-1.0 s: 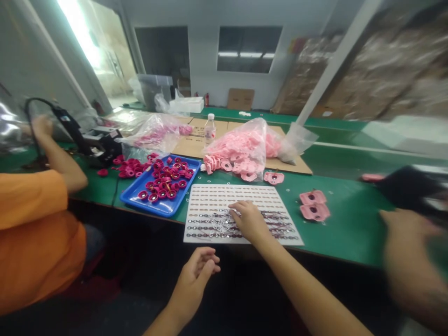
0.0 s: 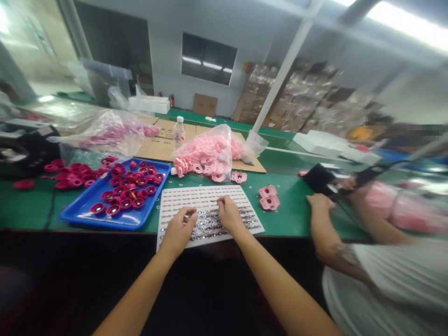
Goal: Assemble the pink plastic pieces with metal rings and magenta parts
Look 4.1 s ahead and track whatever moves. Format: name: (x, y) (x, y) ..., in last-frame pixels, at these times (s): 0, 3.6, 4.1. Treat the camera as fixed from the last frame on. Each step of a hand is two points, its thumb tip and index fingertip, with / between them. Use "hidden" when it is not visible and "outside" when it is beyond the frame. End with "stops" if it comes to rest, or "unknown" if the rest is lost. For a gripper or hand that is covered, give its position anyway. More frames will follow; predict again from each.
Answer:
light pink plastic shell: hidden (201, 199) (218, 225)
small metal ring: (219, 202) hidden (225, 221)
left hand: (197, 216)/(197, 211) (210, 199)/(206, 190) (232, 223)/(229, 213)
right hand: (223, 202)/(219, 201) (230, 265)/(229, 272) (237, 224)/(233, 221)

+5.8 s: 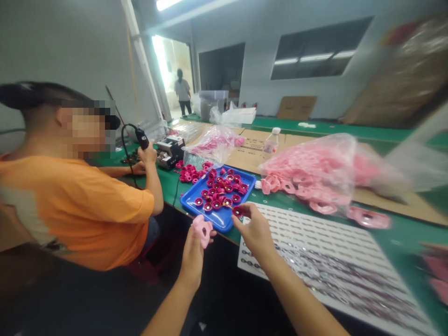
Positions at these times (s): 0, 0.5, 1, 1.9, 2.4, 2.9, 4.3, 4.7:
light pink plastic shell: (202, 230) (250, 254) (277, 280) (436, 261) (421, 250) (416, 245) stops
magenta round part: (238, 212) (281, 275) (306, 297) hidden hidden hidden hidden hidden
small metal ring: hidden hidden hidden hidden hidden hidden (362, 311) (361, 321)
left hand: (200, 232)/(202, 218) (259, 266)/(253, 240) (299, 310)/(290, 265) outside/(352, 277) (298, 305)/(292, 264) (282, 291)/(276, 257) (354, 303)/(366, 307) outside
right hand: (239, 216)/(240, 207) (285, 289)/(282, 266) (311, 306)/(304, 294) outside (430, 242)/(429, 247) (411, 236)/(402, 231) outside/(376, 334) outside/(373, 322)

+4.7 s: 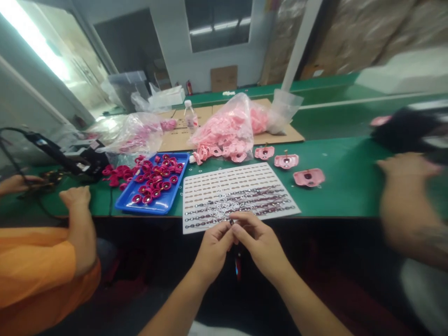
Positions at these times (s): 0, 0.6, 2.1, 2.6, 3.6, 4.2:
light pink plastic shell: hidden hidden (203, 161) (211, 200) (124, 222) (154, 200)
small metal ring: (232, 222) (238, 224) (243, 212) (216, 198) hidden hidden
left hand: (235, 228)/(241, 239) (235, 227)/(239, 228) (202, 163)/(203, 160) (212, 209)/(214, 191) (119, 224)/(131, 209) (146, 197)/(158, 189)
right hand: (244, 225)/(237, 218) (253, 226)/(243, 220) (250, 214)/(248, 219) (225, 198)/(225, 202) (165, 182)/(163, 176) (173, 182)/(170, 172)

